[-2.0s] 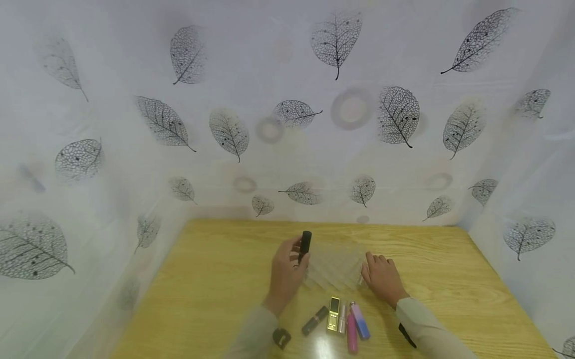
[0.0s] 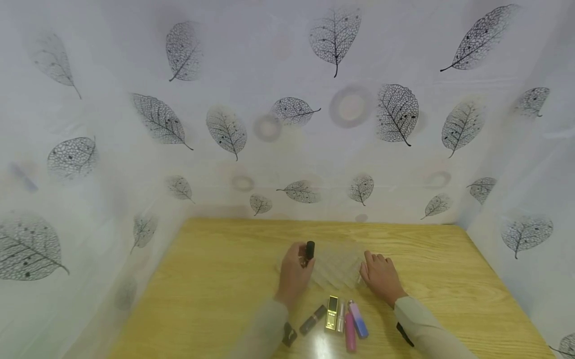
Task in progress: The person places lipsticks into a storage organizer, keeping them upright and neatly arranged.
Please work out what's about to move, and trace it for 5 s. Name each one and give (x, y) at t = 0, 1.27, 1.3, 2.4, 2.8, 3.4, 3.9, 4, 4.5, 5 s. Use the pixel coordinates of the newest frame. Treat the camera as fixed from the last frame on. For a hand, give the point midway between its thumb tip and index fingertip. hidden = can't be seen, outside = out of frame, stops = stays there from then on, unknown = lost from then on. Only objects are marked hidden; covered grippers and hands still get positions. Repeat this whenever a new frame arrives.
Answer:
black rounded lipstick: (309, 253) (309, 261) (309, 262) (311, 268) stops
left hand: (311, 253) (312, 261) (312, 261) (312, 269) (311, 269) (310, 269) (318, 294) (319, 297) (317, 312) (316, 314)

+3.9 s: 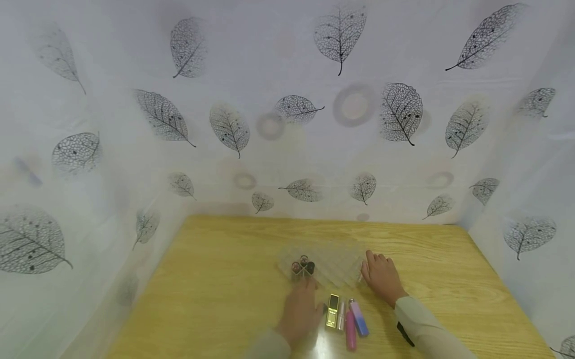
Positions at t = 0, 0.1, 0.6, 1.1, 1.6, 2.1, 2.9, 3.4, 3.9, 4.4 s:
dark lipstick with metallic band: (321, 311) (321, 311) (321, 311) (321, 310) (319, 300) (322, 289) (324, 287) (320, 278) (318, 267) (317, 260)
left hand: (319, 292) (320, 296) (318, 310) (317, 313) (320, 302) (324, 291) (326, 283) (321, 274) (318, 262) (319, 255)

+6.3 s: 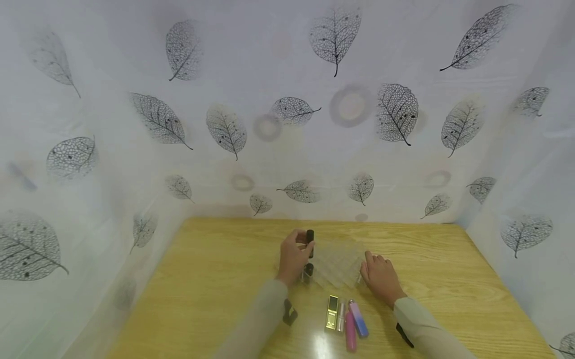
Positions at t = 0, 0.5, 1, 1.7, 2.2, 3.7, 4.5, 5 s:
dark lipstick with metallic band: (310, 244) (309, 245) (310, 246) (310, 249) (309, 256) stops
left hand: (312, 240) (311, 241) (312, 243) (312, 251) (310, 256) (335, 297) (336, 304) (335, 303)

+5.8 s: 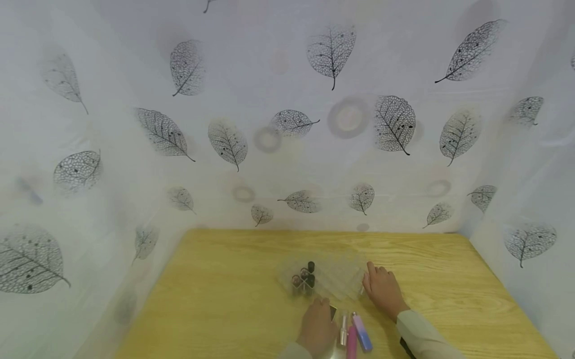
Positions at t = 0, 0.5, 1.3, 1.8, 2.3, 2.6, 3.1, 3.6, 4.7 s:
gold and black square lipstick: (332, 314) (332, 314) (332, 314) (333, 313) (335, 306) (336, 302) (336, 295) (333, 288) (325, 269)
left hand: (330, 314) (330, 317) (328, 319) (331, 317) (336, 305) (339, 301) (338, 296) (336, 288) (328, 266)

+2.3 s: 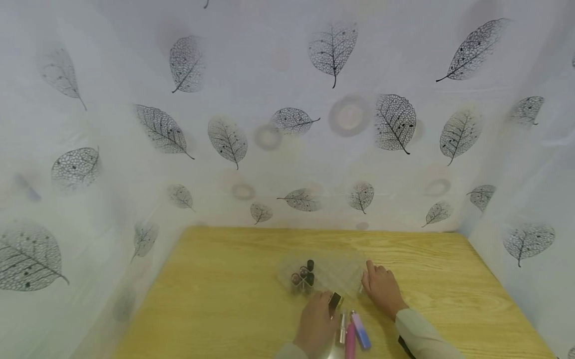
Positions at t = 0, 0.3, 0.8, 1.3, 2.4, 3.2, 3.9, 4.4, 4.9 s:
gold and black square lipstick: (334, 304) (335, 300) (335, 294) (333, 287) (325, 267) (321, 256) (319, 259) (319, 262) (320, 264)
left hand: (335, 303) (338, 300) (337, 295) (335, 286) (327, 265) (324, 253) (322, 256) (321, 259) (321, 263)

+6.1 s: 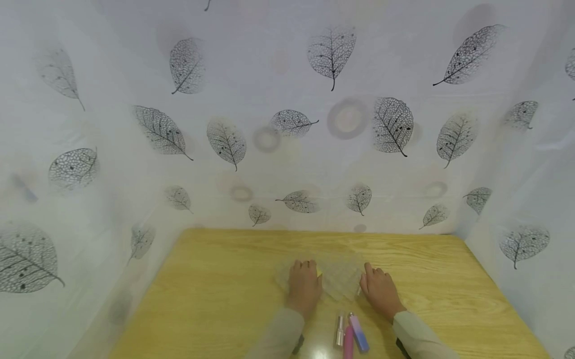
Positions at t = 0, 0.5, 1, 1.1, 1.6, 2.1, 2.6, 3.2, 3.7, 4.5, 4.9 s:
left hand: (318, 273) (320, 273) (336, 295) (340, 304) (344, 320) stops

